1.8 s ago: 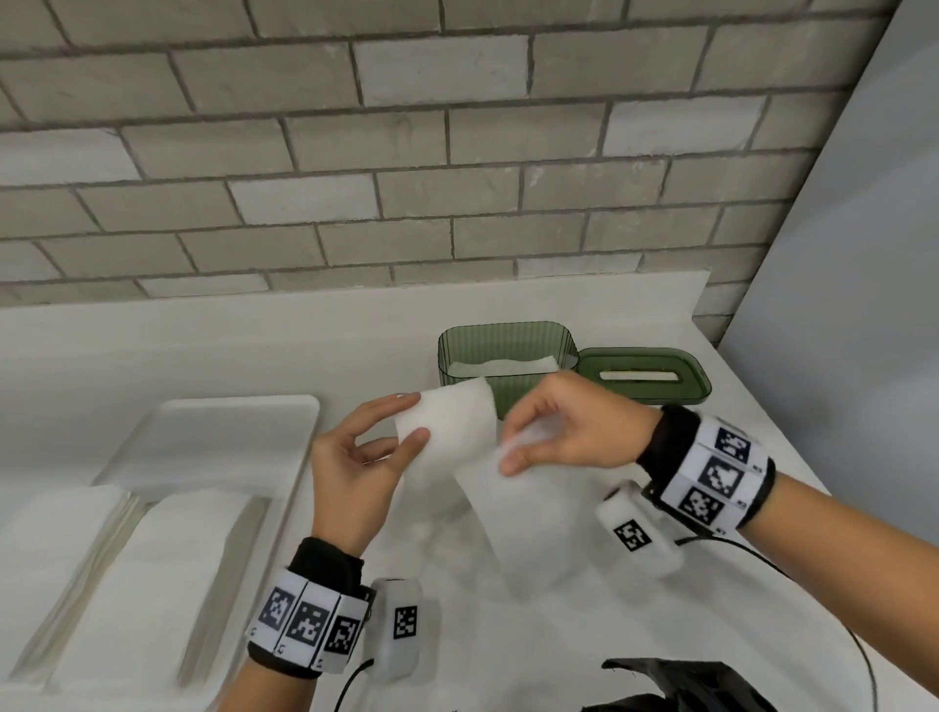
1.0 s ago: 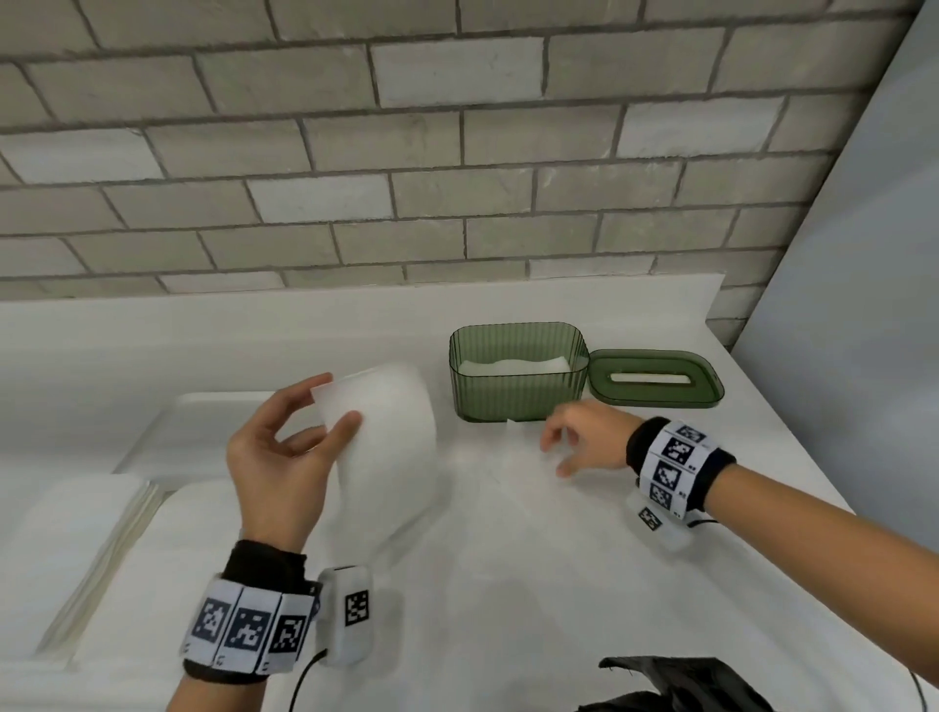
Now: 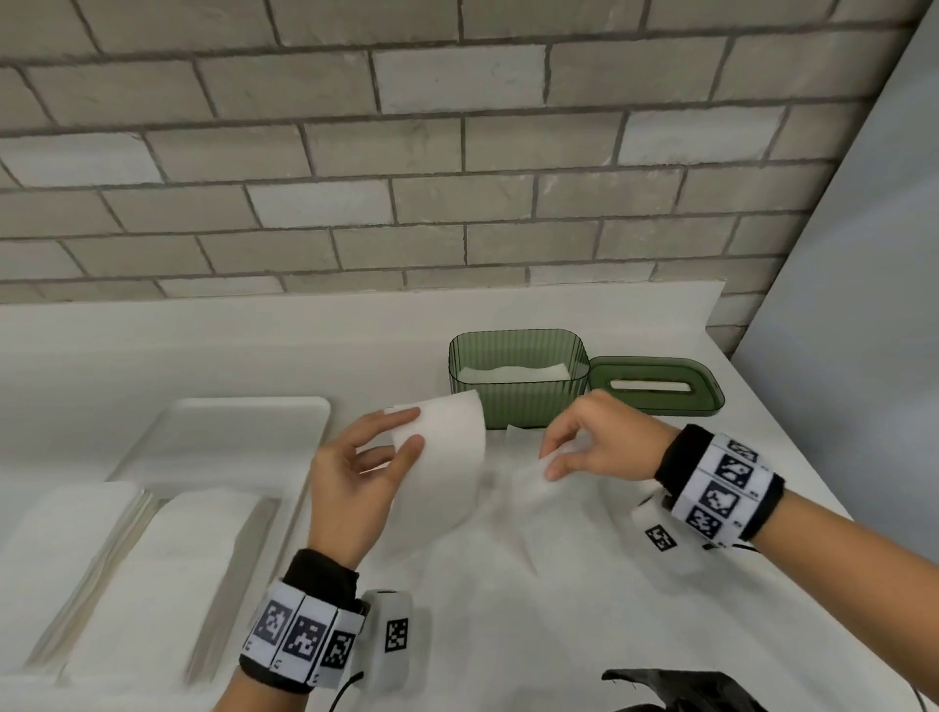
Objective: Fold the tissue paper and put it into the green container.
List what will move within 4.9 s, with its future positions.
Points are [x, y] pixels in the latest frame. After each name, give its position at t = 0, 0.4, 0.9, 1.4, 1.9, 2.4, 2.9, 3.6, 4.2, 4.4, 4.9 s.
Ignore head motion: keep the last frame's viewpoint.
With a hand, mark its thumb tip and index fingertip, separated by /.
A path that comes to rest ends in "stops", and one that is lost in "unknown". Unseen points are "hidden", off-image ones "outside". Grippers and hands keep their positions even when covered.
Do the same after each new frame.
white tissue paper: [440, 462] [534, 486] [530, 461] [550, 472] [549, 466] [540, 418] [519, 334] [523, 348] [523, 349] [524, 348] [543, 362]
left hand: [420, 437]/[417, 413] [478, 409]/[480, 398] [522, 492]/[506, 468] [527, 499]/[522, 475] [528, 485]/[518, 475] [504, 456]/[493, 438] [478, 361]/[475, 360] [482, 375]/[486, 371] [513, 359]/[498, 379] [501, 370]/[495, 382] [526, 372]/[523, 384]
right hand: [540, 472]/[541, 463] [504, 422]/[509, 369] [544, 423]/[541, 410] [571, 503]/[584, 469] [566, 493]/[578, 470] [577, 440]/[576, 412] [552, 350]/[554, 343] [561, 370]/[555, 363] [529, 380]/[549, 376] [520, 377]/[547, 383] [603, 380]/[608, 389]

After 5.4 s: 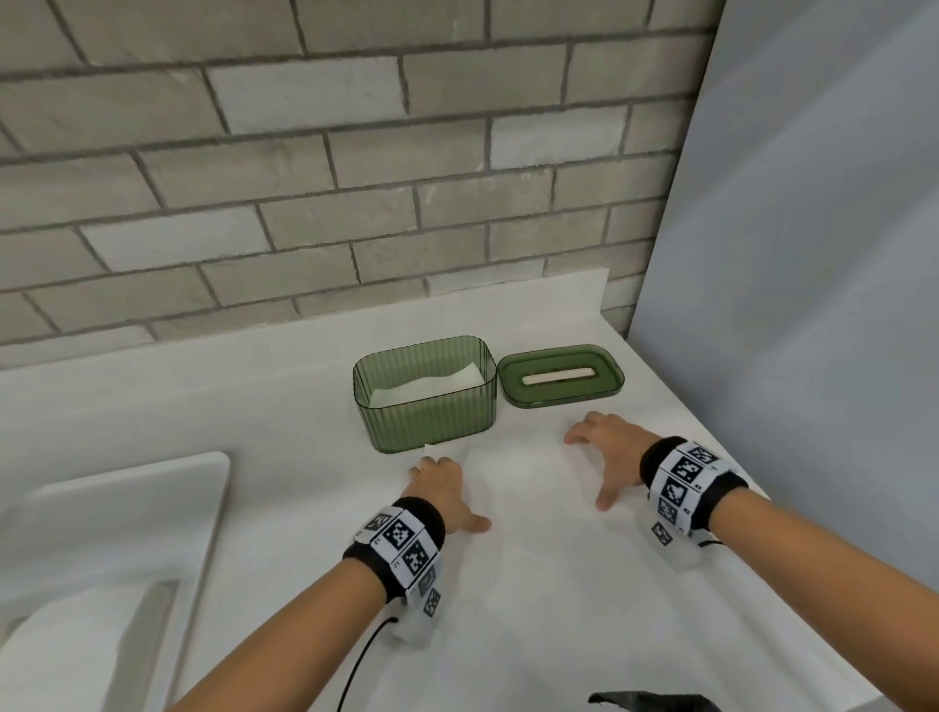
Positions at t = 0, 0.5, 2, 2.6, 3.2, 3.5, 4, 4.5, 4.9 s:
white tissue paper: [491, 482] [512, 475] [483, 437] [484, 449] [497, 431] [497, 450] [495, 449] [491, 455] [426, 341]
left hand: [490, 519]/[443, 469] [481, 466]/[474, 457] [477, 424]/[460, 384] [461, 463]/[448, 459] [468, 450]/[465, 440] [490, 460]/[465, 458] [467, 462]/[467, 452] [466, 478]/[465, 479] [398, 362]/[356, 322]
right hand: [599, 508]/[569, 442] [596, 506]/[574, 446] [484, 404]/[473, 363] [518, 437]/[533, 429] [519, 431]/[530, 412] [507, 462]/[515, 435] [528, 455]/[545, 438] [517, 478]/[526, 456] [474, 345]/[498, 313]

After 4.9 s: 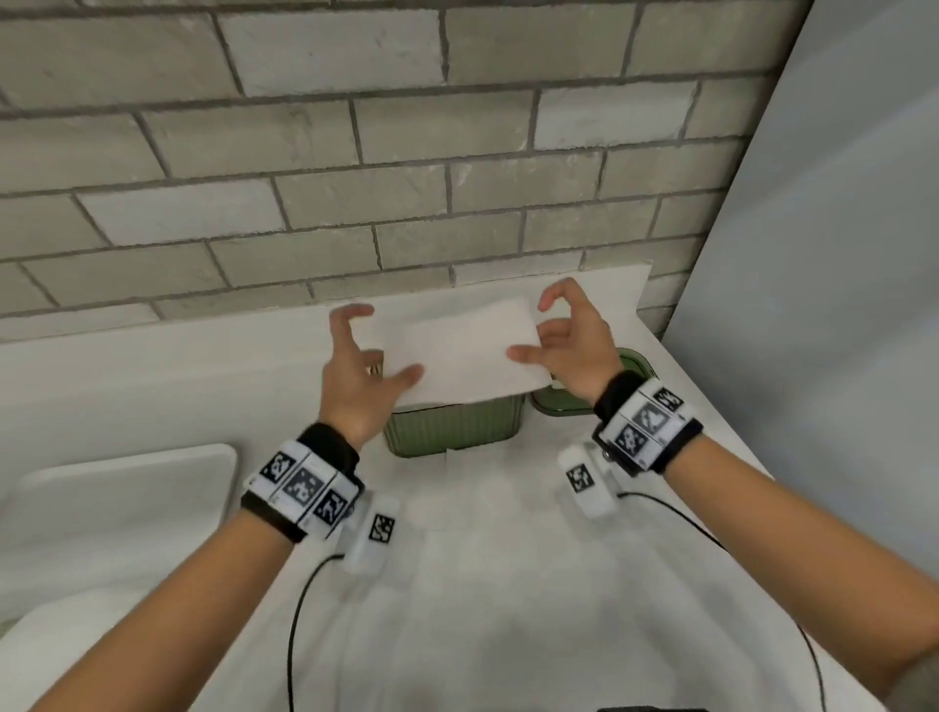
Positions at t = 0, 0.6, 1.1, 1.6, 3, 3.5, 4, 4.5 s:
white tissue paper: [461, 354] [447, 384] [452, 384] [461, 397] stops
white tissue paper: hidden hidden hidden hidden [595, 463] [516, 459] [486, 447] [480, 435]
left hand: [423, 367]/[378, 320] [401, 396]/[402, 387] [437, 380]/[419, 393] [462, 349]/[449, 370] [585, 494]/[553, 455] [524, 436]/[468, 365] [411, 417]/[462, 411] [463, 438]/[458, 397]
right hand: [509, 353]/[538, 318] [499, 386]/[498, 377] [462, 392]/[494, 382] [502, 343]/[504, 359] [682, 498]/[683, 458] [635, 427]/[621, 421] [514, 397]/[505, 403] [507, 401]/[506, 414]

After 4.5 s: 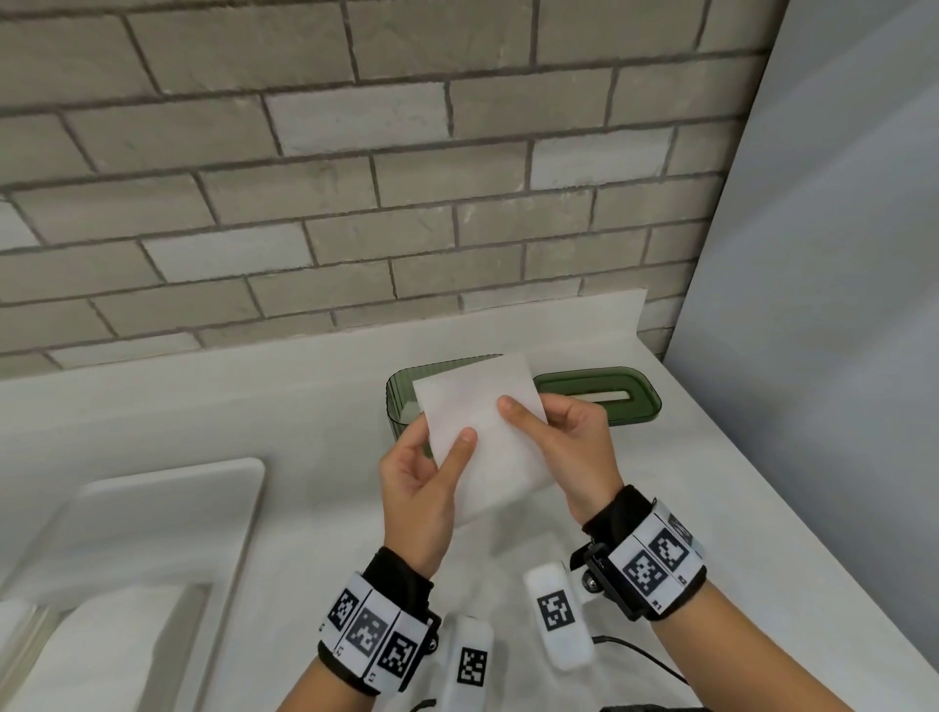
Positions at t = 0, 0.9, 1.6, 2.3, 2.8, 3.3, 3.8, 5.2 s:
white tissue paper: [481, 435] [397, 474] [318, 506] [394, 488] [446, 496] [445, 512] [449, 499] [455, 487]
left hand: [465, 436]/[461, 401] [390, 476]/[367, 424] [311, 504]/[296, 470] [354, 436]/[379, 418] [423, 439]/[422, 437] [393, 424]/[427, 443] [412, 424]/[428, 440] [408, 420]/[428, 420]
right hand: [504, 403]/[505, 417] [539, 560]/[530, 528] [468, 596]/[456, 535] [492, 403]/[499, 381] [432, 427]/[417, 395] [432, 421]/[436, 418] [434, 433]/[433, 433] [426, 414]/[430, 396]

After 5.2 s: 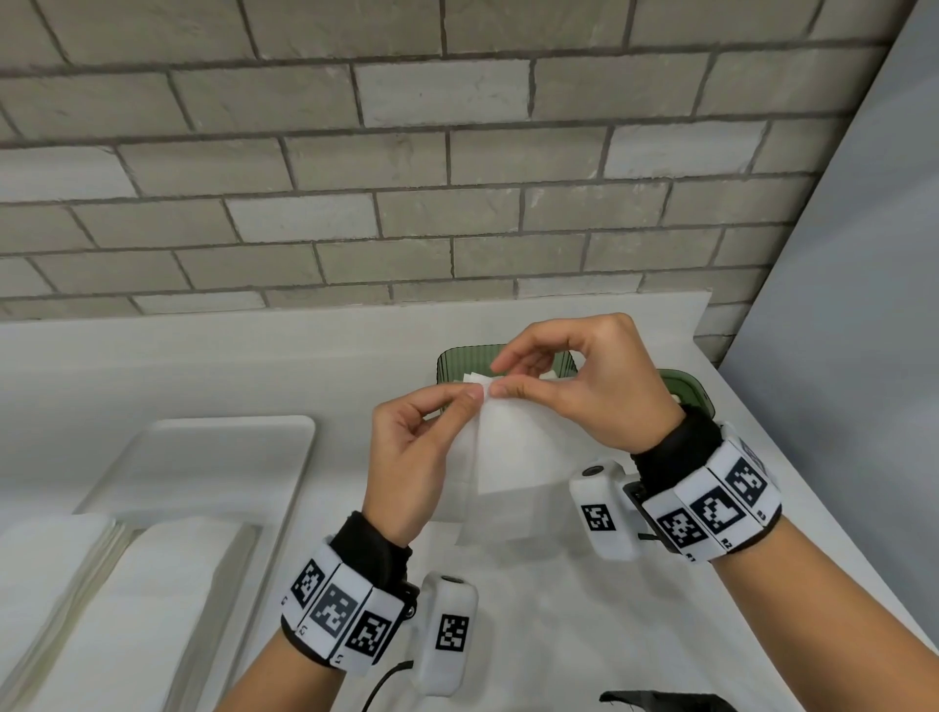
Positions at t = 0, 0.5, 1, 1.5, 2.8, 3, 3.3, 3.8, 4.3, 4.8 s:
white tissue paper: [514, 462] [509, 456] [505, 453] [509, 453] [508, 455] [513, 479] [516, 462] [506, 375] [513, 383] [515, 392]
left hand: [474, 391]/[492, 394] [484, 401]/[494, 389] [501, 413]/[491, 386] [505, 416]/[466, 368] [487, 467]/[473, 456] [503, 501]/[464, 489] [487, 469]/[480, 461] [474, 384]/[467, 371] [485, 385]/[465, 381] [509, 395]/[494, 404]
right hand: [492, 387]/[497, 371] [486, 391]/[487, 380] [485, 381]/[491, 377] [485, 383]/[492, 377] [539, 460]/[549, 436] [535, 494]/[544, 467] [540, 463]/[549, 436] [536, 368]/[542, 339] [550, 365]/[532, 341] [521, 390]/[535, 387]

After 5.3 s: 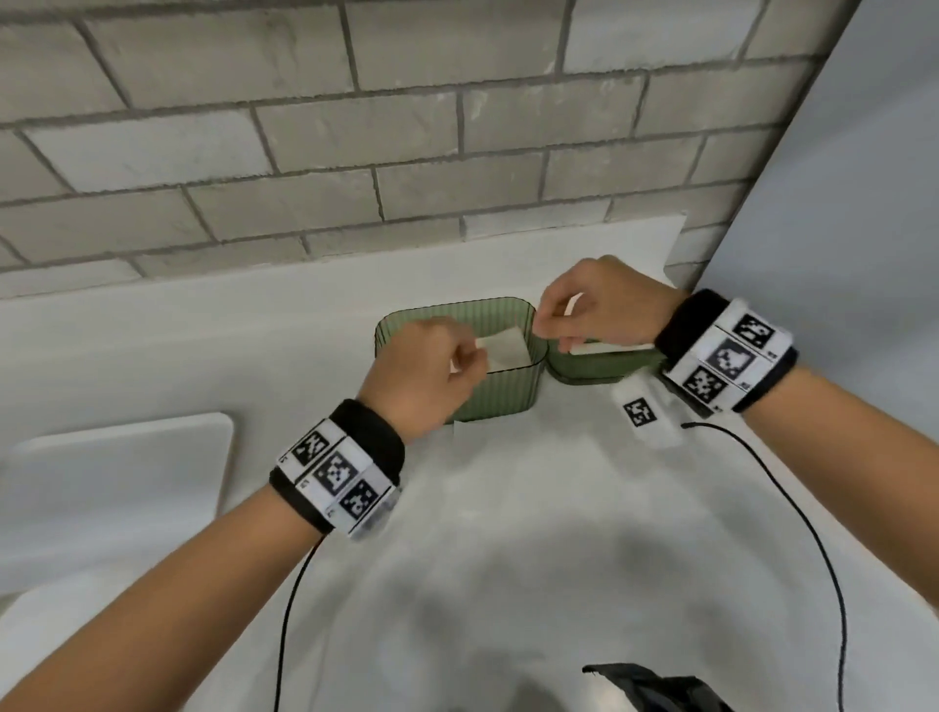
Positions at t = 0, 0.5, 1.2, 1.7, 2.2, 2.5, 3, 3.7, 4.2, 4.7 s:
white tissue paper: hidden [516, 471] [516, 471] [473, 505] [423, 580] [401, 611] [412, 601] [417, 588] [405, 593] [395, 601]
small folded white tissue: hidden hidden [670, 468] [610, 450] [488, 514] [443, 533] [443, 553] [447, 534] [451, 533] [454, 526]
left hand: [480, 348]/[465, 370] [507, 494]/[490, 451] [496, 508]/[466, 417] [414, 496]/[442, 464] [391, 558]/[393, 529] [387, 538]/[392, 536] [425, 534]/[423, 530] [426, 521]/[424, 510] [424, 523]/[418, 518] [402, 535]/[399, 537]
right hand: [534, 330]/[540, 338] [669, 506]/[641, 445] [667, 437]/[667, 417] [626, 428]/[617, 416] [500, 493]/[487, 460] [460, 513]/[455, 479] [422, 554]/[428, 512] [433, 548]/[424, 498] [438, 515]/[430, 487] [453, 482]/[450, 430]

